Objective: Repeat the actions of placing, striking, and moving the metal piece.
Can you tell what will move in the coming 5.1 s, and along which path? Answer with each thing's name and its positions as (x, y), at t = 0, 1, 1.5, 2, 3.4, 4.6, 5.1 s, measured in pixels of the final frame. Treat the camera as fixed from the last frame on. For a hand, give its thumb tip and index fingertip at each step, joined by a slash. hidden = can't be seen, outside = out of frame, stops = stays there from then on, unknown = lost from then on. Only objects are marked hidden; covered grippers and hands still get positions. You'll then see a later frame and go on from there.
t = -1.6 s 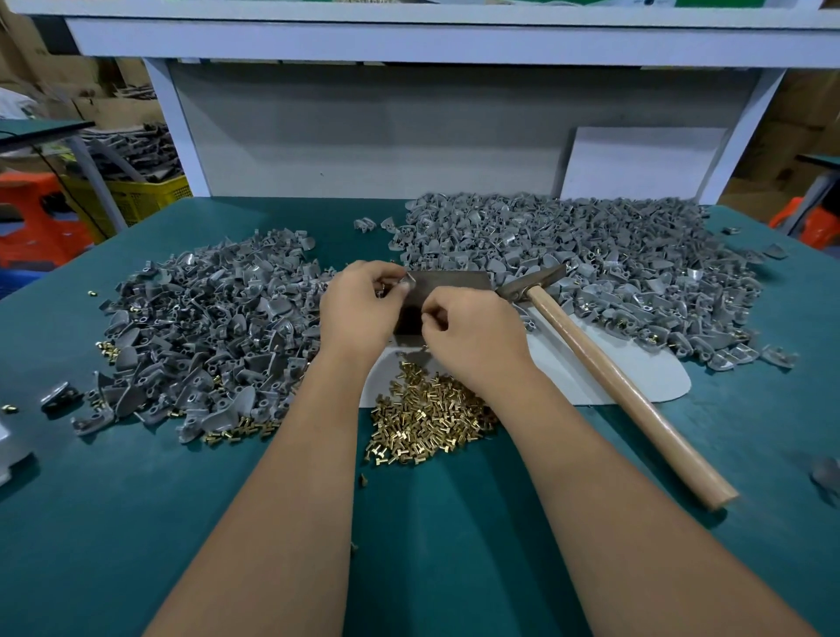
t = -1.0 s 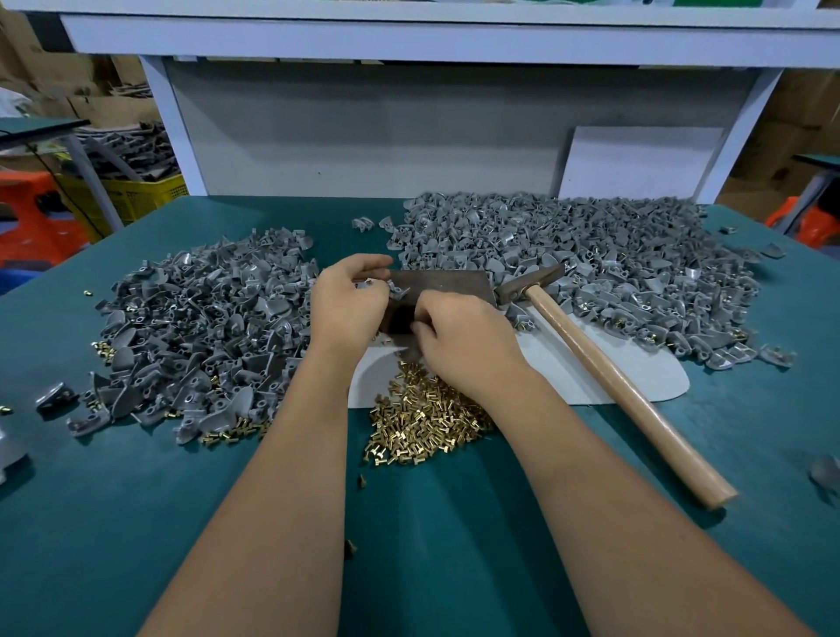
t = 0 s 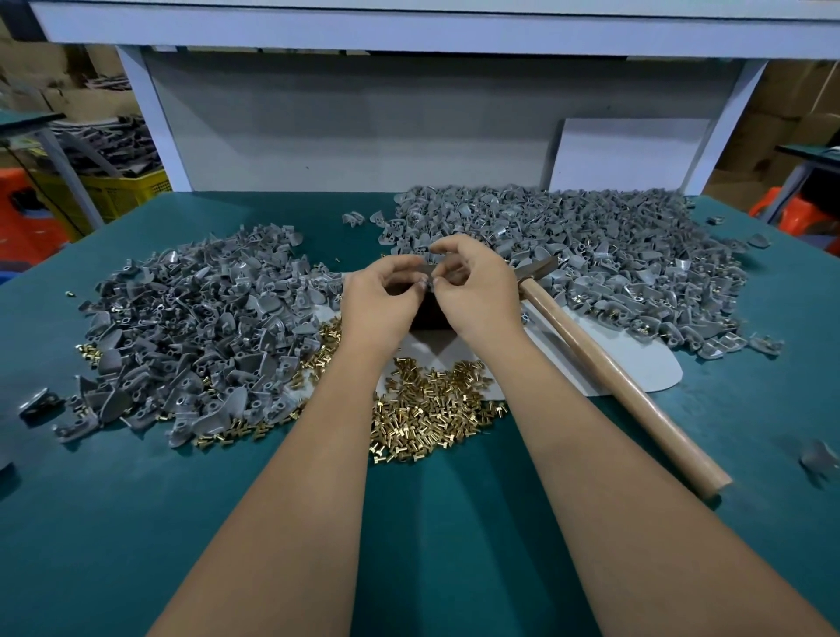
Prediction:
right hand: (434, 281)/(424, 248) (434, 286)/(437, 209) (431, 278)/(436, 213) (429, 275)/(461, 220) (434, 272)/(426, 274) (436, 271)/(426, 275) (443, 262)/(429, 267)

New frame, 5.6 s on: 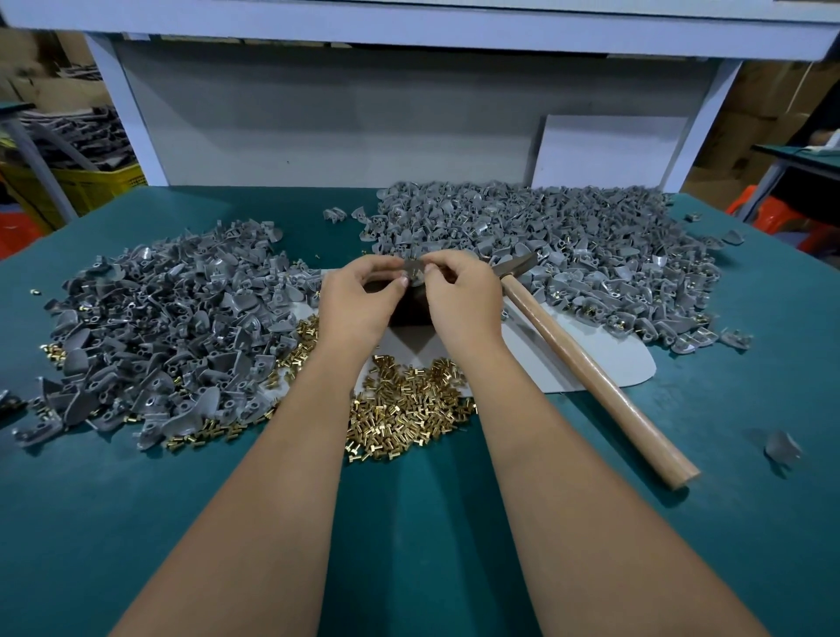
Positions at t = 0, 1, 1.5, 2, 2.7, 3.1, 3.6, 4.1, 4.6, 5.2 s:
hammer with wooden handle: (579, 361) (555, 284) (546, 282) (541, 264) (565, 305) (589, 356) stops
small grey metal piece: (415, 274) (416, 279) (416, 280) (418, 279) (415, 275) (419, 279) (413, 278) (412, 278) (412, 277) (400, 258)
left hand: (404, 279)/(405, 260) (402, 273)/(406, 269) (402, 274)/(405, 270) (403, 272)/(401, 270) (401, 268)/(406, 268) (404, 273)/(408, 270) (405, 271)/(408, 269) (405, 272)/(406, 268) (405, 272)/(408, 269) (390, 255)/(395, 250)
right hand: (432, 265)/(418, 256) (489, 230)/(477, 190) (467, 256)/(441, 217) (475, 228)/(455, 183) (522, 258)/(521, 255) (447, 251)/(448, 245) (416, 266)/(414, 271) (420, 268)/(419, 272) (422, 270)/(417, 273) (436, 298)/(422, 297)

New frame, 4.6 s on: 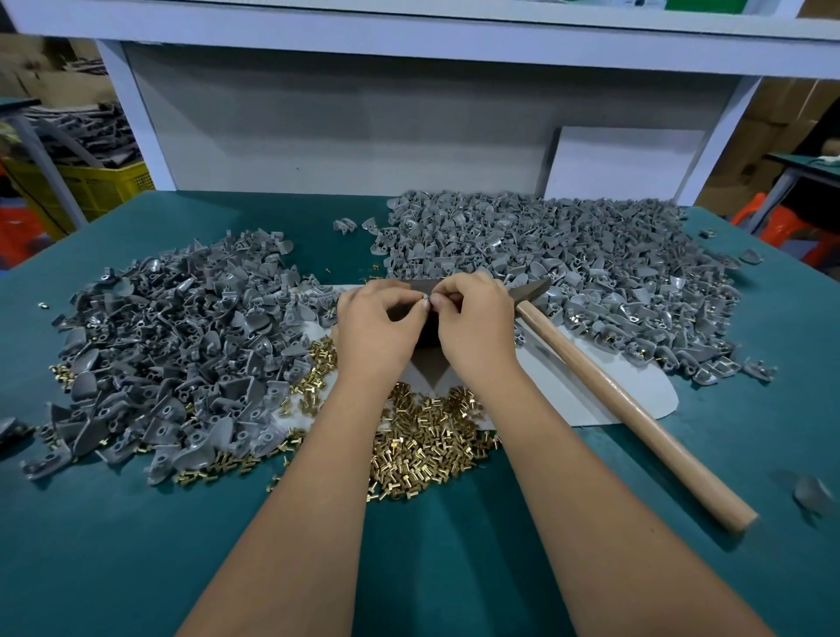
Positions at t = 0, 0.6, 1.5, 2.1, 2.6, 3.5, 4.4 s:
small grey metal piece: (428, 299) (416, 281) (417, 288) (425, 300) stops
left hand: (421, 295)/(424, 291) (406, 278)/(412, 273) (406, 285)/(412, 283) (415, 295)/(421, 291) (417, 298)/(422, 291) (414, 300)/(416, 294) (419, 297)/(422, 293)
right hand: (439, 292)/(432, 296) (453, 323)/(439, 323) (415, 363)/(413, 365) (435, 336)/(431, 322) (445, 298)/(442, 254) (433, 292)/(415, 242) (428, 290)/(426, 291)

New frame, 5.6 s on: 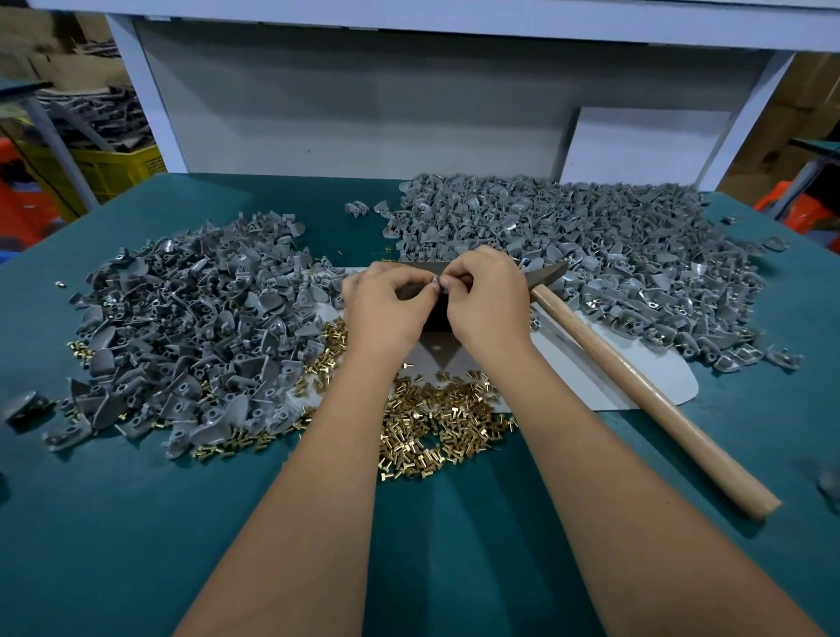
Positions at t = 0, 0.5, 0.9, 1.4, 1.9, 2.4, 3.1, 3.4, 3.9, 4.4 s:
hammer with wooden handle: (630, 378) (630, 378) (630, 378) (630, 378) (630, 378) (630, 378) (628, 371) (609, 311) (614, 281) (611, 319)
right hand: (447, 271)/(445, 282) (459, 265)/(445, 273) (459, 263)/(444, 270) (447, 272)/(440, 279) (447, 276)/(441, 283) (446, 279)/(440, 285) (564, 319)/(574, 327) (530, 263)/(521, 244) (521, 233)/(501, 164) (510, 272)/(482, 211)

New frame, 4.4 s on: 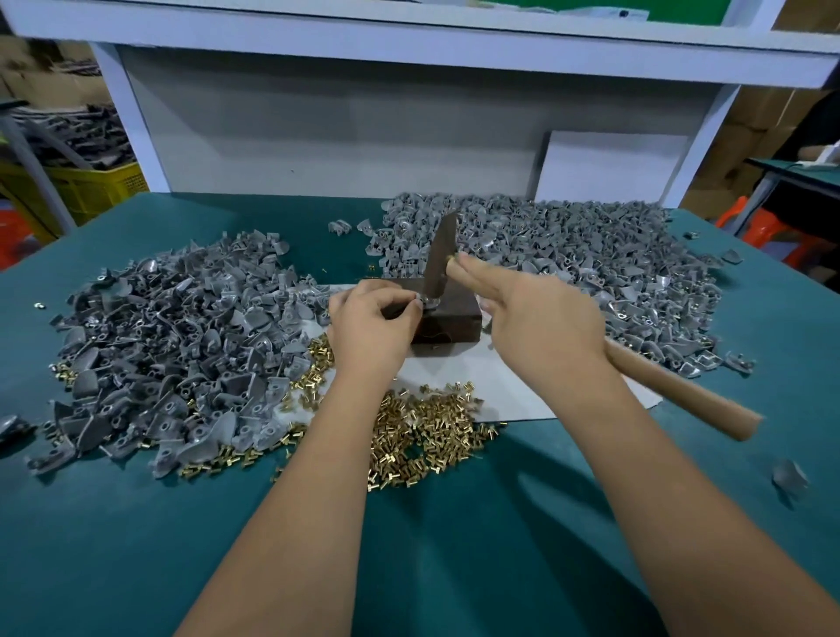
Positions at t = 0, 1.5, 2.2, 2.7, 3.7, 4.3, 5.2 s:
hammer with wooden handle: (575, 331) (587, 373) stops
small grey metal piece: (429, 303) (425, 299) (444, 284) (460, 293) (459, 290) hidden hidden
left hand: (414, 296)/(418, 293) (412, 291)/(421, 293) (440, 288)/(436, 271) (478, 308)/(445, 291) (471, 306)/(442, 302) (397, 276)/(411, 274) (298, 298)/(307, 290)
right hand: (487, 288)/(458, 232) (531, 320)/(531, 316) (453, 285)/(452, 276) (455, 274)/(447, 280) (446, 281)/(447, 293) (450, 259)/(461, 226) (339, 375)/(340, 369)

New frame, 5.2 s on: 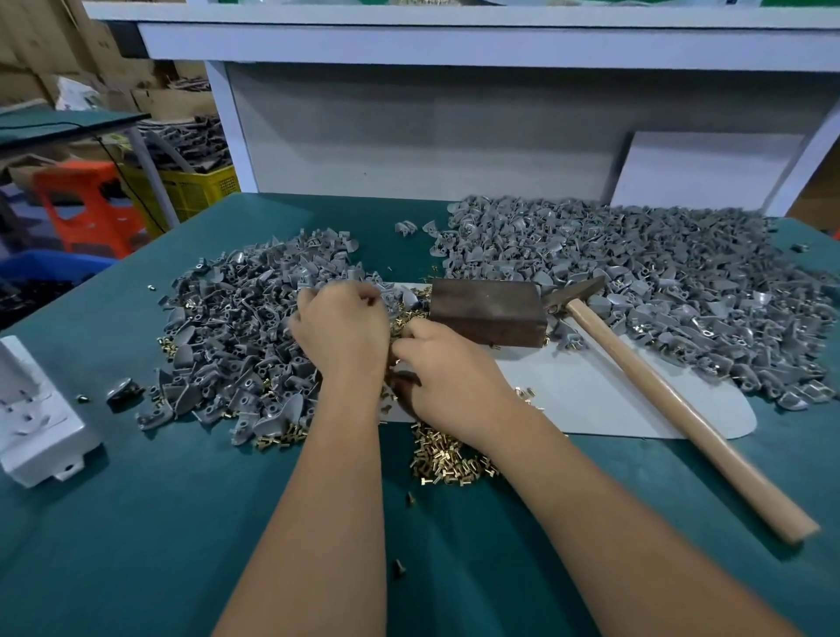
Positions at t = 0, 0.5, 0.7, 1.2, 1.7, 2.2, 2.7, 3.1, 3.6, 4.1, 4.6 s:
small grey metal piece: hidden (394, 271) (405, 268) (483, 292) (487, 289) (486, 302) stops
small brass rivet: hidden hidden hidden (531, 280) (512, 285) (517, 282) (522, 264) (563, 232) (571, 238) (516, 285) (490, 290)
left hand: (366, 293)/(374, 287) (394, 272)/(387, 248) (406, 265)/(397, 249) (484, 298)/(484, 274) (486, 289)/(479, 292) (467, 296)/(480, 281) (490, 276)/(502, 265) (546, 312)/(537, 291) (478, 282)/(488, 291) (394, 275)/(390, 243) (476, 293)/(482, 291)
right hand: (400, 370)/(401, 365) (411, 364)/(408, 361) (444, 325)/(436, 323) (538, 283)/(530, 273) (518, 287)/(513, 278) (521, 280)/(514, 272) (527, 270)/(522, 258) (556, 243)/(555, 229) (566, 245)/(565, 232) (520, 282)/(513, 278) (497, 289)/(488, 288)

